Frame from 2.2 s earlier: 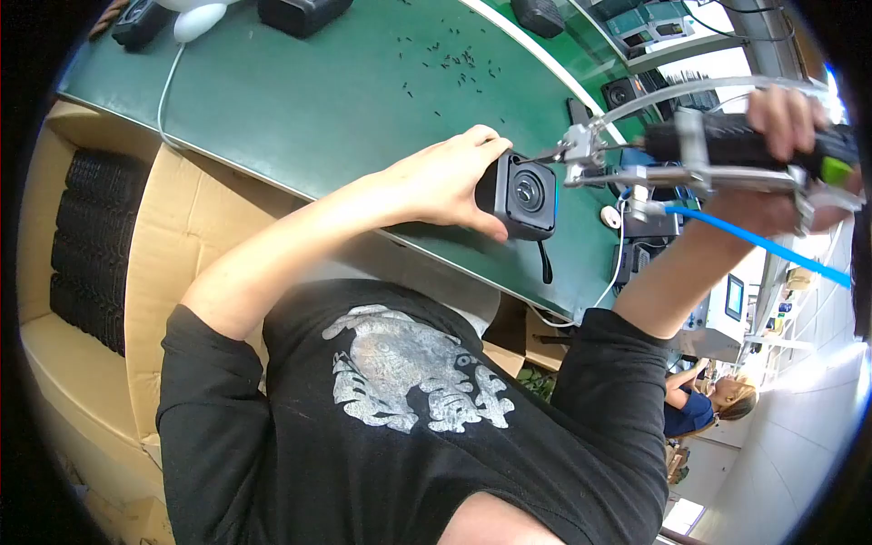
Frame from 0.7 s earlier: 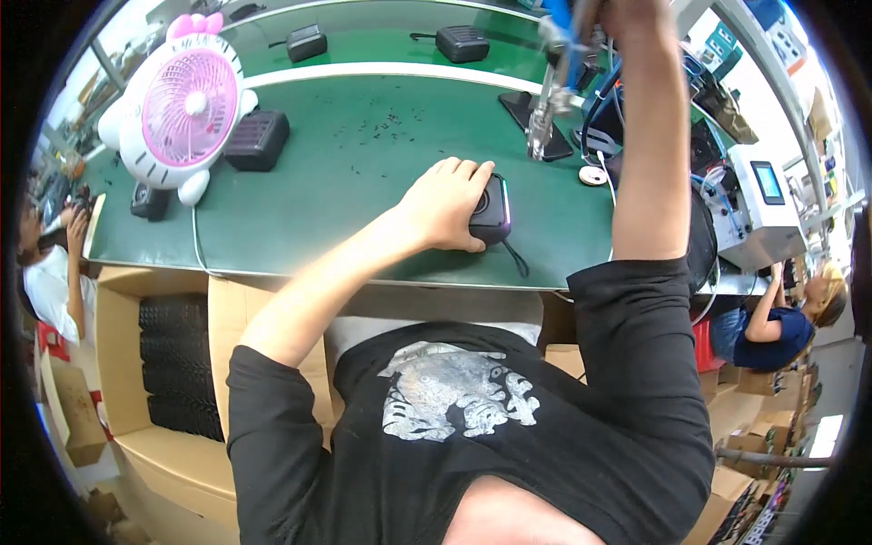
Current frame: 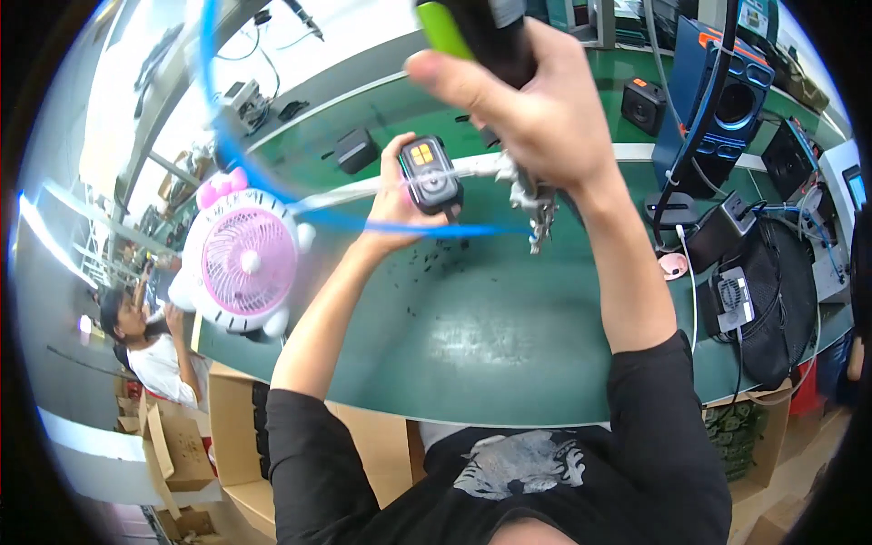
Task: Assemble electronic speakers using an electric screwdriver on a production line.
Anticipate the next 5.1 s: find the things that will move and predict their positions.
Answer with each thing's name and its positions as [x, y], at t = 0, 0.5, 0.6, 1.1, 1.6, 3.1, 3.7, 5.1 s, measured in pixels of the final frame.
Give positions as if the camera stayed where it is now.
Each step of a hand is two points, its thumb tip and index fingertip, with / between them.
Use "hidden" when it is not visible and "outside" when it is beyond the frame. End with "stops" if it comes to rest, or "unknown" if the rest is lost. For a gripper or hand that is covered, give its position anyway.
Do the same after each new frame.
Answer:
electric screwdriver with green trigger: [501, 61] [373, 74] [443, 61] [578, 55] [585, 49] [520, 81] [324, 101] [389, 48]
small black speaker with lit trim: [429, 174] [424, 173] [423, 173] [418, 172] [418, 201] [179, 24] hidden hidden
small black speaker with strap: [488, 132] [488, 132] [488, 132] [488, 132] [488, 132] [488, 132] [488, 132] [454, 236]
left hand: [454, 217]/[412, 139] [489, 136]/[455, 77] [473, 140]/[433, 87] [449, 205]/[383, 134] [450, 252]/[376, 148] [175, 7]/[171, 21] [443, 109]/[424, 62] [438, 234]/[428, 190]
right hand: [408, 77]/[442, 75] [408, 110]/[443, 79] [417, 89]/[438, 60] [468, 39]/[504, 64] [480, 34]/[510, 63] [455, 98]/[479, 64] [369, 117]/[428, 90] [420, 92]/[458, 72]

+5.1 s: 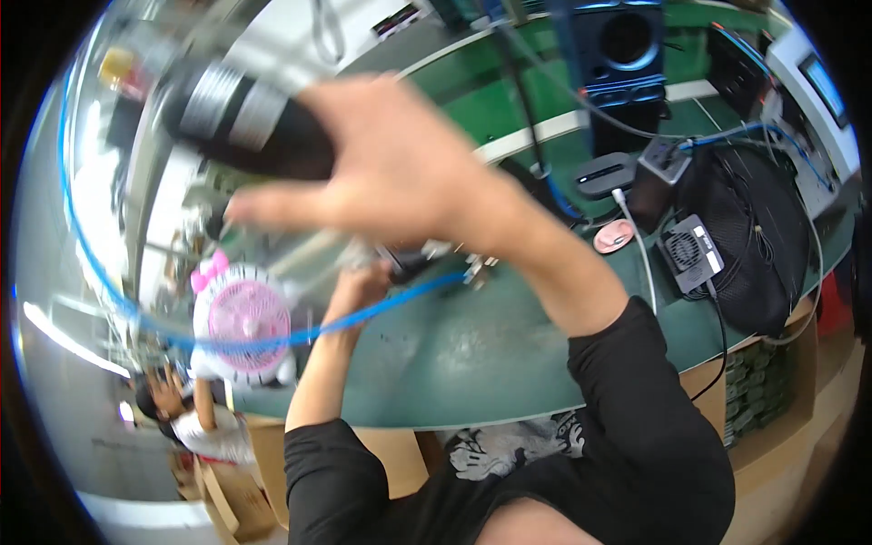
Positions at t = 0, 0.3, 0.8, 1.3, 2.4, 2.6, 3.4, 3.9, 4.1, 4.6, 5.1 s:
electric screwdriver with green trigger: [272, 136] [392, 147] [343, 224] [335, 255] [376, 268] [381, 258] [340, 235] stops
small black speaker with strap: [406, 259] [466, 324] [489, 300] [483, 308] [439, 386] [439, 390] [421, 430] [443, 384] [450, 364] [440, 382] [446, 434]
left hand: [389, 263]/[377, 222] [432, 366]/[423, 304] [479, 348]/[433, 288] [459, 360]/[433, 293] [452, 450]/[362, 355] [452, 456]/[358, 363] [363, 491]/[414, 398] [423, 460]/[404, 351] [437, 435]/[391, 335] [419, 467]/[401, 351] [422, 489]/[446, 441]
right hand: [248, 225]/[301, 160] [258, 152]/[305, 143] [164, 123]/[230, 152] [134, 185]/[220, 168] [185, 213]/[260, 183] [188, 214]/[266, 170] [412, 464]/[381, 412] [410, 426]/[384, 304] [363, 165]/[339, 76] [392, 490]/[313, 425] [416, 488]/[370, 433]

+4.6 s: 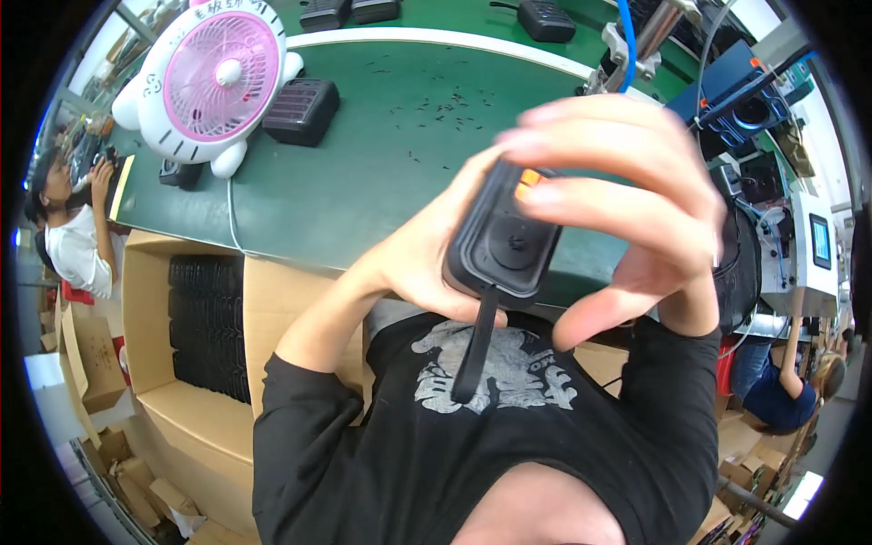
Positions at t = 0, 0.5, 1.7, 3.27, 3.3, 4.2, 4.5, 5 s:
electric screwdriver with green trigger: [647, 34] [647, 34] [647, 34] [667, 33] [660, 29] [634, 25] [624, 42] [731, 155]
small black speaker with strap: [504, 232] [499, 297] [510, 260] [504, 186] [503, 188] [532, 200] stops
left hand: [497, 329]/[531, 166] [442, 371]/[530, 301] [498, 319]/[459, 207] [511, 237]/[534, 203] [519, 239]/[540, 201] [529, 235]/[514, 167] stops
right hand: [585, 338]/[571, 169] [505, 359]/[473, 251] [508, 311]/[497, 208] unknown

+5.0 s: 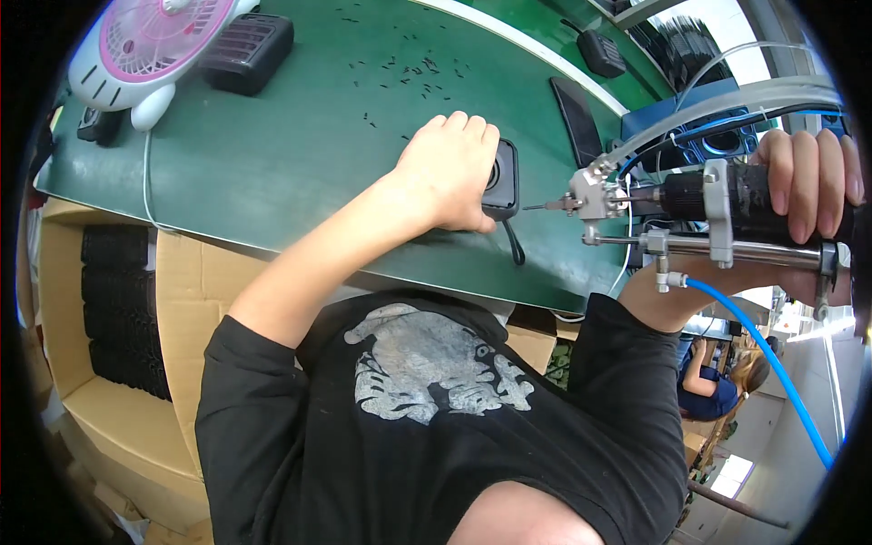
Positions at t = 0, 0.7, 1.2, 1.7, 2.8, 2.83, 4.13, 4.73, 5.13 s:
electric screwdriver with green trigger: [749, 199] [705, 173] [742, 105] [647, 62] [666, 152] [658, 153] outside [655, 77] [654, 74]
small black speaker with strap: [496, 180] [500, 179] [501, 176] [500, 178] [500, 174] [499, 173] [572, 41] hidden hidden
small black speaker with strap: [601, 53] [601, 53] [601, 53] [601, 53] [601, 53] [601, 53] hidden hidden [700, 150]
left hand: [482, 216]/[481, 141] [492, 219]/[487, 142] [487, 221]/[479, 124] [489, 225]/[480, 130] [484, 217]/[475, 126] [484, 217]/[474, 126] [551, 36]/[585, 5] [673, 152]/[691, 156] [668, 169]/[686, 184]

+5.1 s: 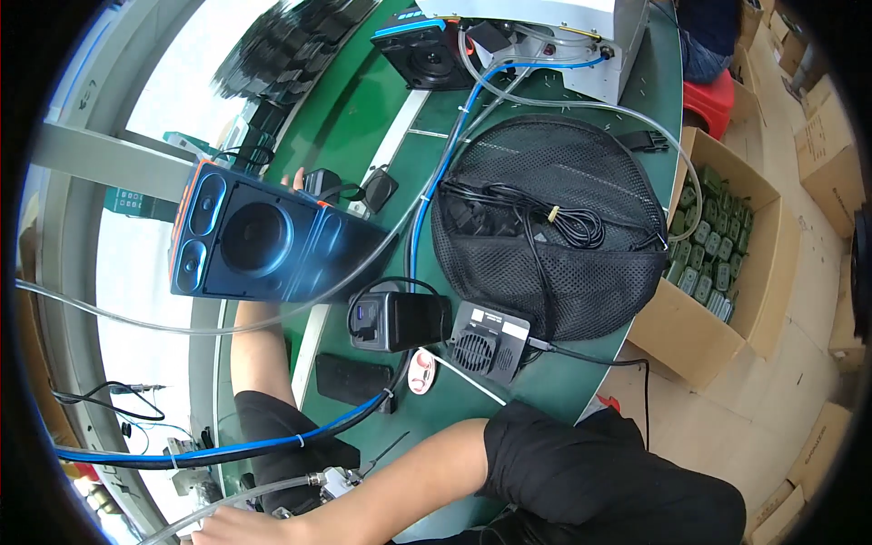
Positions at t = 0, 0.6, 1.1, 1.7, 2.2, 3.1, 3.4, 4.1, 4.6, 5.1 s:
electric screwdriver with green trigger: [279, 507] [291, 505] [182, 528] [193, 501] [200, 525] outside outside [204, 537] outside outside
small black speaker with strap: [322, 187] [324, 182] [335, 434] outside outside stops
small black speaker with strap: hidden hidden hidden [265, 392] [265, 392] [269, 373] [275, 422] [292, 496] hidden hidden
small black speaker with strap: [292, 528] [292, 528] [292, 528] [292, 528] [292, 528] [292, 528] [292, 528] [292, 528] [292, 528] [264, 415]
left hand: [389, 182]/[412, 120] [393, 180]/[430, 129] [259, 441]/[252, 395] outside outside/[340, 531] [260, 356]/[271, 344] [271, 452]/[262, 452] [311, 482]/[289, 499] [296, 372]/[263, 331] [310, 267]/[314, 234]
right hand: outside outside outside/[203, 512] [189, 519]/[207, 485] outside/[217, 520] outside outside outside/[214, 534] outside/[237, 540] outside/[215, 539]

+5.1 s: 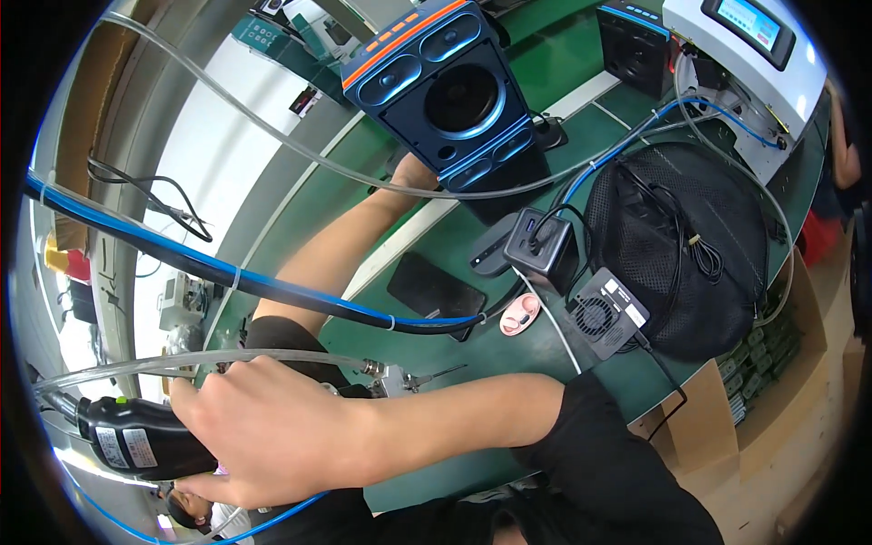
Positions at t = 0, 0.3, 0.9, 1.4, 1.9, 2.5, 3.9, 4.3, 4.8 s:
electric screwdriver with green trigger: [177, 436] [180, 440] [217, 352] [227, 453] [257, 458] [249, 489] [316, 519] [292, 503] [292, 493]
small black speaker with strap: [392, 181] [400, 170] [433, 422] [435, 423] [459, 403] [456, 398] [458, 400] [447, 383] [428, 398]
left hand: [430, 174]/[450, 146] [395, 187]/[404, 140] [439, 467]/[375, 426] [439, 471]/[366, 425] [455, 447]/[399, 408] [452, 442]/[402, 415] [457, 446]/[399, 411] [454, 432]/[392, 398] [419, 440]/[414, 435]
right hand: [196, 479]/[207, 402] [204, 481]/[224, 413] [192, 368]/[201, 321] [135, 496]/[158, 444] [193, 512]/[212, 477] outside/[156, 519] outside/[267, 541] outside/[252, 511] outside/[222, 513]

